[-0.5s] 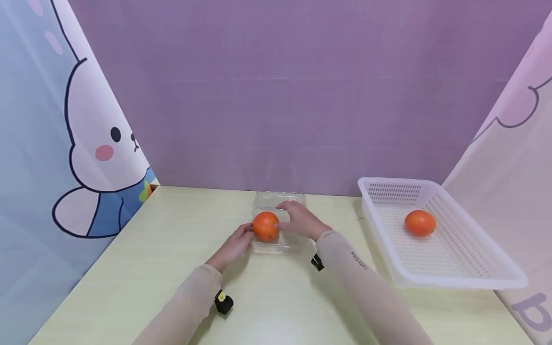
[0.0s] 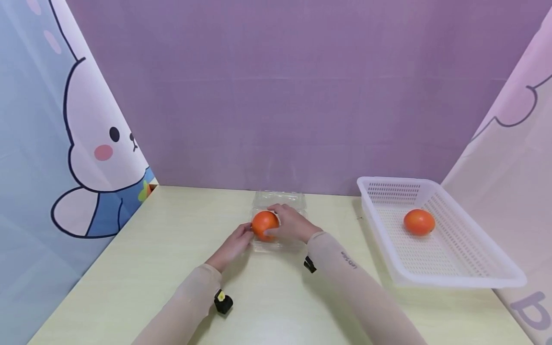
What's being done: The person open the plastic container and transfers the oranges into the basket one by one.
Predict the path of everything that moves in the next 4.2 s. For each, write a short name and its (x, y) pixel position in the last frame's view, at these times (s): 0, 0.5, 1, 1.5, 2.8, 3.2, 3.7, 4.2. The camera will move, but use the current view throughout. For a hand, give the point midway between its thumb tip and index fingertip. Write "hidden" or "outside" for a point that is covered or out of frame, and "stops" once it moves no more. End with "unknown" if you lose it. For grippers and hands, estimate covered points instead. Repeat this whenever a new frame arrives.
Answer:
orange: (266, 226) (264, 224) (264, 224) (263, 223) (270, 212) (277, 208) (291, 204) (309, 198)
right hand: (264, 222) (259, 223) (258, 223) (258, 221) (265, 212) (272, 209) (287, 204) (304, 198)

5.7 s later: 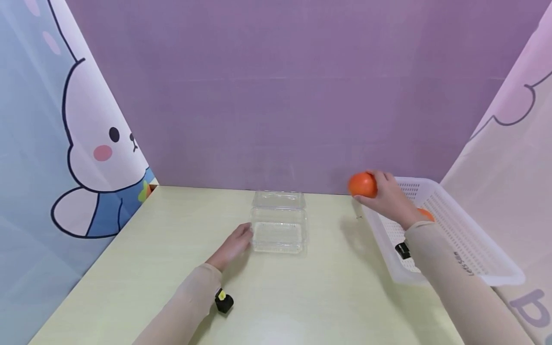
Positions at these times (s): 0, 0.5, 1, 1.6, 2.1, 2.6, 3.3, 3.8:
orange: (363, 186) (378, 187) (387, 190) (392, 195) (390, 202) (388, 208) (387, 212) (387, 216)
right hand: (360, 185) (374, 185) (383, 187) (390, 195) (388, 200) (386, 206) (382, 211) (381, 212)

